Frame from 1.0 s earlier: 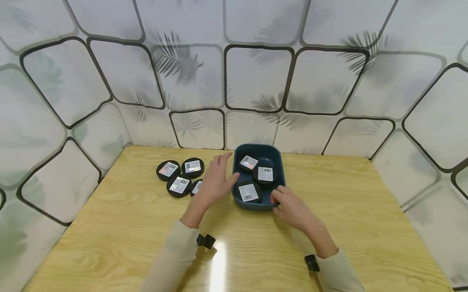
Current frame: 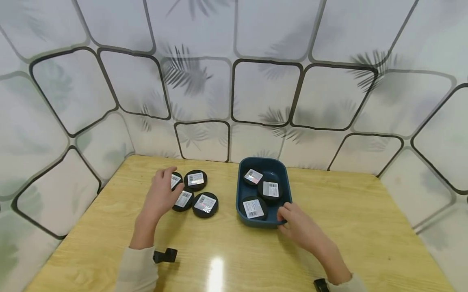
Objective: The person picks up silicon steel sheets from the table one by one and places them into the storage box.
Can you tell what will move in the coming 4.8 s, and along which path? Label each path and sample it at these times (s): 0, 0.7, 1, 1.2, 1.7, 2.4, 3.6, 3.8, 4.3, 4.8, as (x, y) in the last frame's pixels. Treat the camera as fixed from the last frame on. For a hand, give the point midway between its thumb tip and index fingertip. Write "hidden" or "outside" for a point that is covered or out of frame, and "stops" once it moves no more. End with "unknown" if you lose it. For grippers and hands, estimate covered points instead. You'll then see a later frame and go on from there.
left hand: (178, 176) (169, 179) (169, 179) (169, 180) (173, 184) (175, 193) (178, 205) stops

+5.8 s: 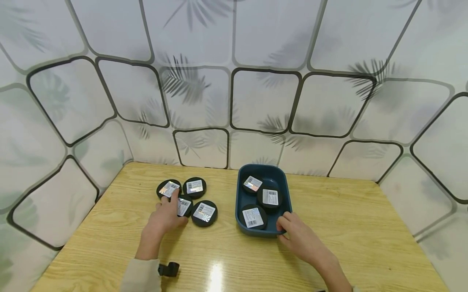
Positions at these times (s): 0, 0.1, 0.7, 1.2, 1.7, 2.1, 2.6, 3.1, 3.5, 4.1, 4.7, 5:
left hand: (182, 204) (182, 204) (182, 204) (182, 204) (182, 204) (180, 210) (179, 211) (179, 212) (179, 213) (178, 214) (177, 210) (176, 208)

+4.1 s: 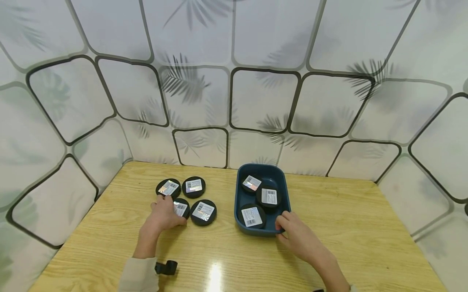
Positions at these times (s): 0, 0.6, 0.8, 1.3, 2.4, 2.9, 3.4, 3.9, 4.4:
black round disc with white label: (178, 208) (177, 206) (177, 204) (178, 202) (182, 197) (184, 197) (189, 196) (199, 193) (210, 190)
left hand: (178, 213) (176, 209) (175, 207) (176, 203) (179, 198) (182, 197) (188, 196) (199, 194) (211, 189)

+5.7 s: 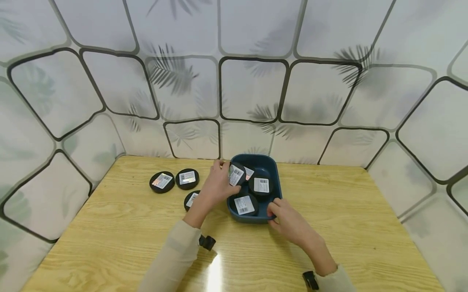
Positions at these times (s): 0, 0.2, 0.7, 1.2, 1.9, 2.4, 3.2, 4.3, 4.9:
black round disc with white label: (235, 174) (236, 173) (239, 168) (244, 167) stops
left hand: (235, 173) (235, 171) (239, 166) (243, 165) (245, 167) (248, 168) (248, 169) (207, 175) (189, 172)

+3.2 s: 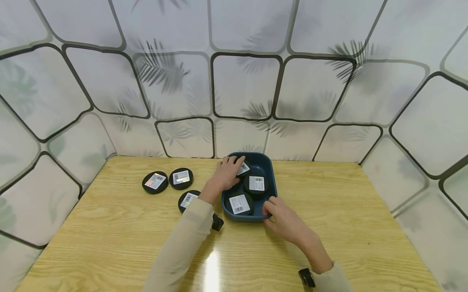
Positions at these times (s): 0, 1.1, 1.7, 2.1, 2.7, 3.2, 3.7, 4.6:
left hand: (242, 167) (201, 175) (182, 172) (178, 172) (170, 172) (166, 173) stops

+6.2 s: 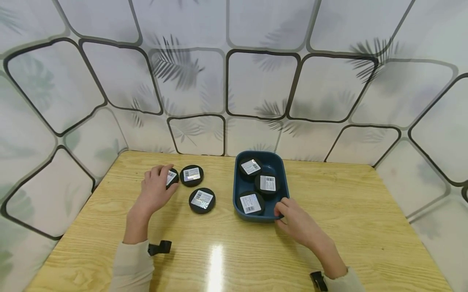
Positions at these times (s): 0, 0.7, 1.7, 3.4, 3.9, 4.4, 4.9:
black round disc with white label: (169, 177) (169, 177) (167, 178) (165, 188) (166, 193) (169, 195) (170, 196)
left hand: (174, 174) (167, 172) (170, 175) (167, 187) (166, 194) (169, 198) (170, 200)

